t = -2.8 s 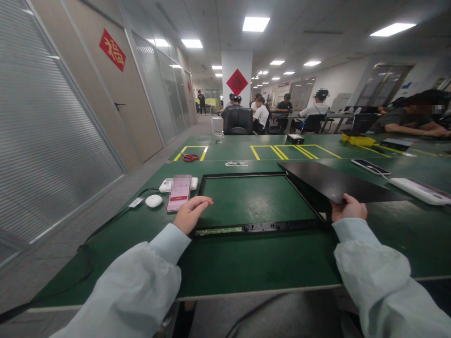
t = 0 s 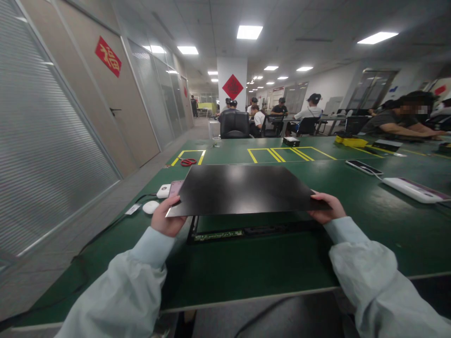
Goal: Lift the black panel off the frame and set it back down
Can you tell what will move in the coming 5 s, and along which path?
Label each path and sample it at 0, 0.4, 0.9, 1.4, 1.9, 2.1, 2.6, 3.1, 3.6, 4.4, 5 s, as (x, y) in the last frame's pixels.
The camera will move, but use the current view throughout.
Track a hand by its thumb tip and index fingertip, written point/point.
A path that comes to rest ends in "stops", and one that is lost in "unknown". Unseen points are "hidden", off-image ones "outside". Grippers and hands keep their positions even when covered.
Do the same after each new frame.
black flat panel: (240, 187) (238, 190) (239, 193) (241, 195) (244, 196) (244, 195) (245, 197) stops
left hand: (182, 197)/(188, 186) (182, 198)/(188, 186) (191, 203)/(196, 188) (191, 203)/(196, 190) (196, 205)/(198, 189) (200, 205)/(200, 189) (202, 208)/(203, 191) (202, 206)/(203, 194) (203, 208)/(203, 198) (205, 210)/(204, 197) (209, 213)/(208, 197)
right hand: (311, 197)/(304, 187) (307, 199)/(302, 186) (310, 199)/(312, 185) (313, 199)/(310, 189) (311, 198)/(310, 192) (309, 197)/(308, 191) (301, 198)/(303, 193) (300, 200)/(302, 194) (309, 206)/(304, 201) stops

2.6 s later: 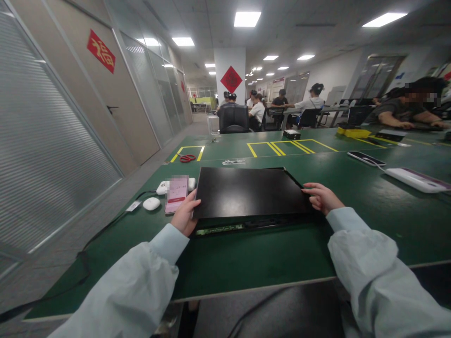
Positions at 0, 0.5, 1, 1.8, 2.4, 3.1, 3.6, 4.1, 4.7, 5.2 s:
left hand: (204, 202)/(204, 185) (203, 201)/(204, 188) (205, 203)/(204, 193) (207, 204)/(205, 191) (211, 207)/(209, 191) (209, 211)/(205, 198) (209, 214)/(205, 203) unknown
right hand: (303, 190)/(305, 185) (301, 191)/(303, 186) (311, 198)/(306, 193) stops

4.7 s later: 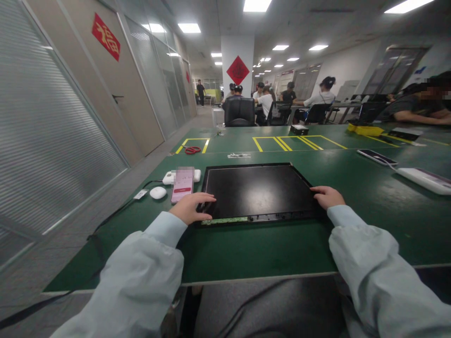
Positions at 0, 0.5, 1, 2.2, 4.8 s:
left hand: (212, 218)/(217, 202) (211, 217)/(218, 203) (213, 217)/(217, 203) (215, 214)/(217, 205) (207, 188)/(203, 182)

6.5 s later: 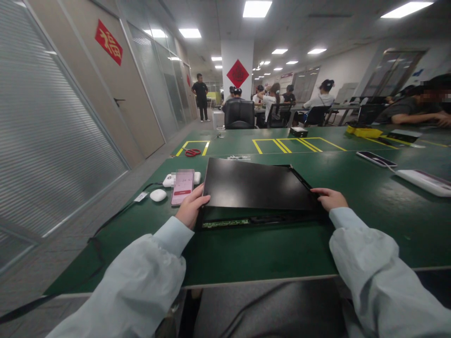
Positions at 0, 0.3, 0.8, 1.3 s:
black flat panel: (253, 184) (254, 180) (254, 178) (258, 172)
left hand: (211, 197)/(213, 183) (214, 197)/(214, 178) (210, 195)/(210, 177) (196, 189)/(198, 176)
right hand: (320, 200)/(311, 191) (315, 193)/(312, 190) (312, 193)/(311, 193) (330, 182)/(316, 181)

